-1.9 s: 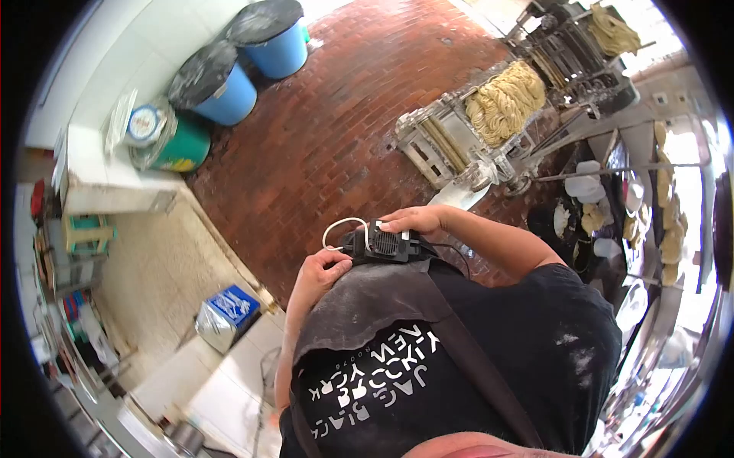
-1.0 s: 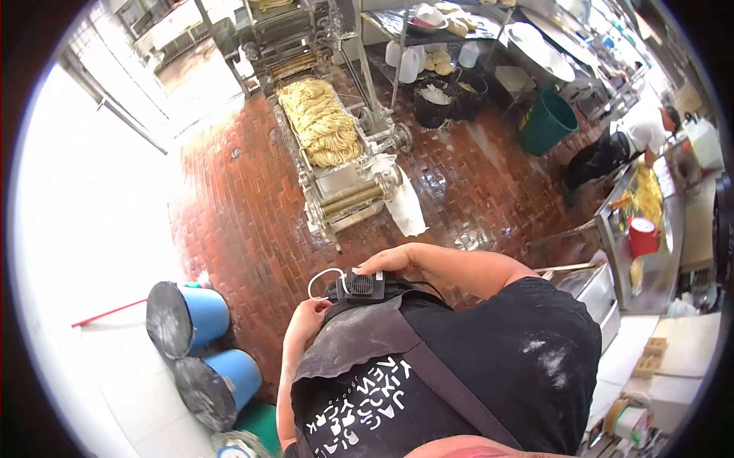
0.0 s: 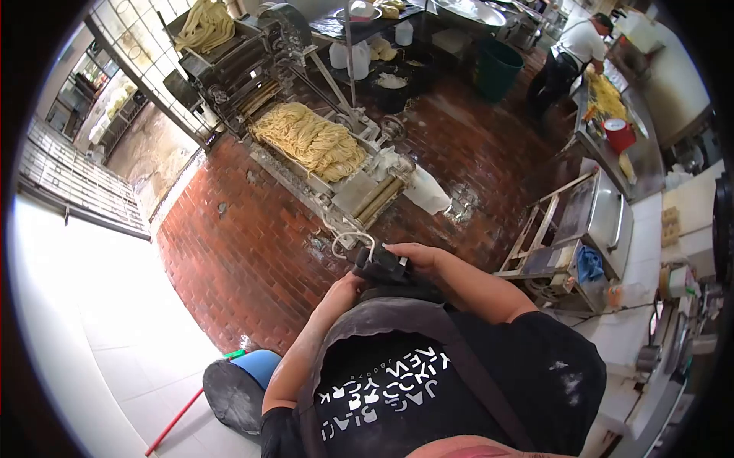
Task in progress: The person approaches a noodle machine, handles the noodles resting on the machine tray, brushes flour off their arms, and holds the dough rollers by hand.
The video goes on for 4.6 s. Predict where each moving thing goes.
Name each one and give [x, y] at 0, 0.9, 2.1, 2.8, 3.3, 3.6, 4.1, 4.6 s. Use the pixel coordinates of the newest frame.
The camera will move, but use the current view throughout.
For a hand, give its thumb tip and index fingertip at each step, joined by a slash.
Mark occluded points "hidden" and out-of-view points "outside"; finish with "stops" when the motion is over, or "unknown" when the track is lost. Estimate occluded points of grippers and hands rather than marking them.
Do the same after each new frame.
small black device with white cable: [382, 266] [367, 270] hidden hidden hidden hidden hidden hidden
left hand: [368, 290]/[373, 282] [350, 269]/[370, 258] [369, 281]/[389, 268] [359, 266]/[355, 268] [375, 253]/[376, 258] [373, 253]/[373, 250] [369, 282]/[368, 281] [375, 286]/[374, 283]
right hand: [385, 246]/[372, 258] [380, 265]/[380, 266] [394, 268]/[393, 262] [380, 265]/[381, 265] [372, 266]/[377, 263] [370, 260]/[378, 254] [441, 273]/[448, 277] [381, 251]/[378, 249]

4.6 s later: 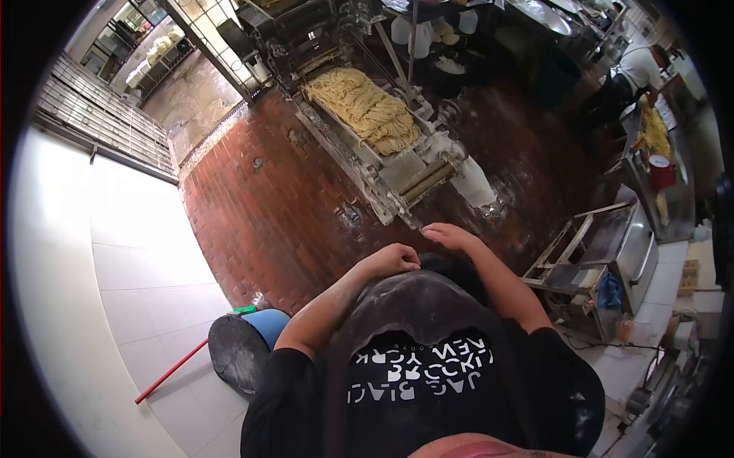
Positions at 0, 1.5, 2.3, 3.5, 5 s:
left hand: [417, 269]/[415, 266] [359, 203]/[362, 204] [307, 147]/[312, 144] [318, 109]/[304, 104] [330, 133]/[333, 129]
right hand: [426, 235]/[422, 232] [415, 228]/[408, 229] [387, 114]/[389, 114] [415, 105]/[419, 111] [417, 109]/[419, 113]

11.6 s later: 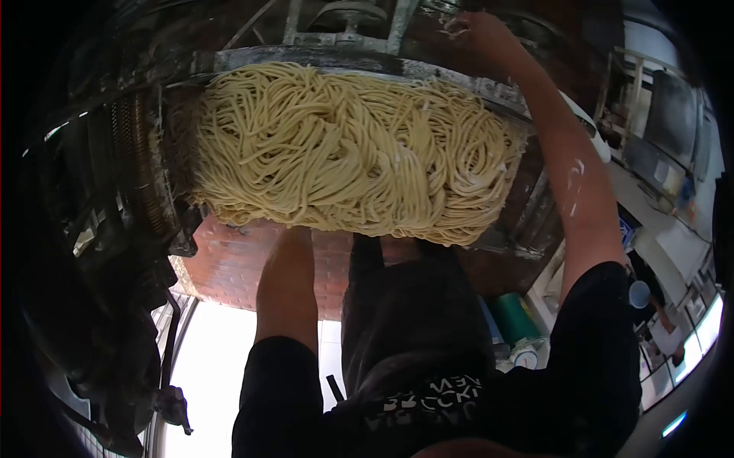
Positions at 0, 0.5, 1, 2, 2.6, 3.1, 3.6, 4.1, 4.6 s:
small noodle scrap: [455, 31] [497, 87] [539, 91] outside hidden hidden hidden hidden hidden
right hand: [459, 34]/[453, 29] [498, 85]/[485, 68] [541, 101]/[541, 80] outside/[440, 451] unknown

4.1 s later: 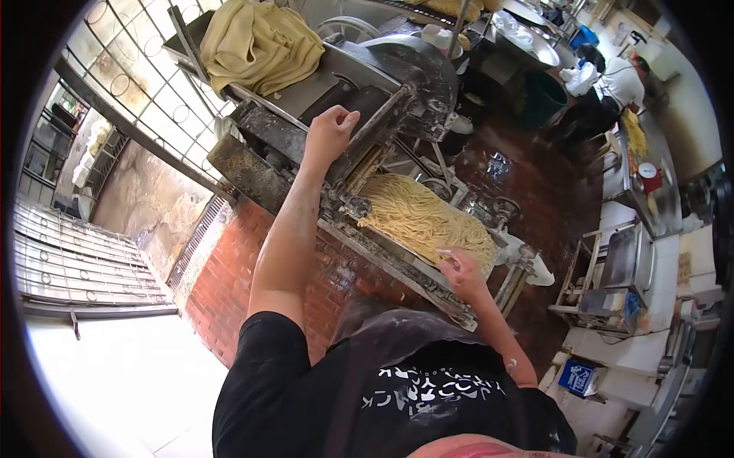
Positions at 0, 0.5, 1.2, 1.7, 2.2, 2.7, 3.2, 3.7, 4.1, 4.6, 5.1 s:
left hand: [357, 113]/[347, 120] [348, 109]/[340, 120] [311, 120]/[306, 129] [319, 127]/[310, 135] [320, 124]/[312, 135] [321, 123]/[313, 134] [316, 123]/[312, 130] [250, 125]/[241, 121] [249, 126]/[243, 125] [269, 127]/[265, 124] [276, 120]/[270, 119]
right hand: [442, 264]/[440, 253] [389, 153]/[382, 147] [281, 95]/[279, 93] [286, 72]/[289, 74] outside [367, 82]/[372, 71] [349, 86]/[357, 71] [354, 88]/[355, 76] stops

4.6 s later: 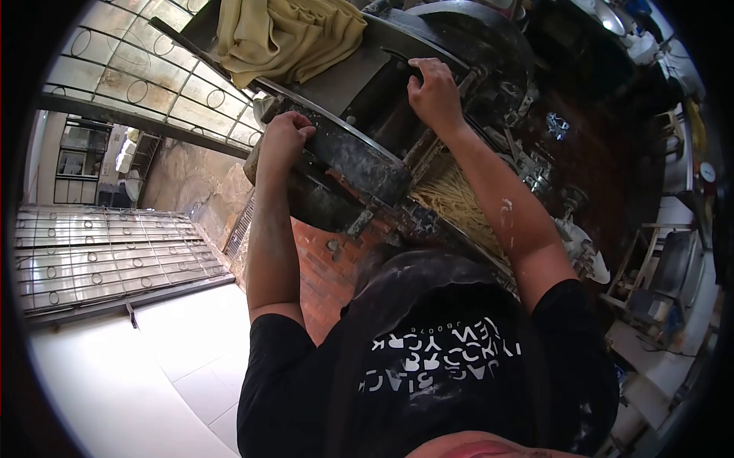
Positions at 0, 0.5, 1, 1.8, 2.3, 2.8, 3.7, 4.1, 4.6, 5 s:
left hand: [311, 131]/[306, 127] [317, 122]/[311, 120] [316, 117]/[310, 117] [329, 133]/[323, 129] [330, 133]/[324, 133] [328, 130]/[322, 131] [402, 124]/[389, 147] [379, 124]/[375, 142] [407, 43]/[404, 48] [426, 40]/[412, 22]
right hand: [413, 76]/[412, 63] [414, 77]/[413, 64] [414, 76]/[413, 63] [415, 78]/[413, 65] [416, 79]/[414, 65] [417, 77]/[413, 63] [521, 157]/[502, 152] unknown

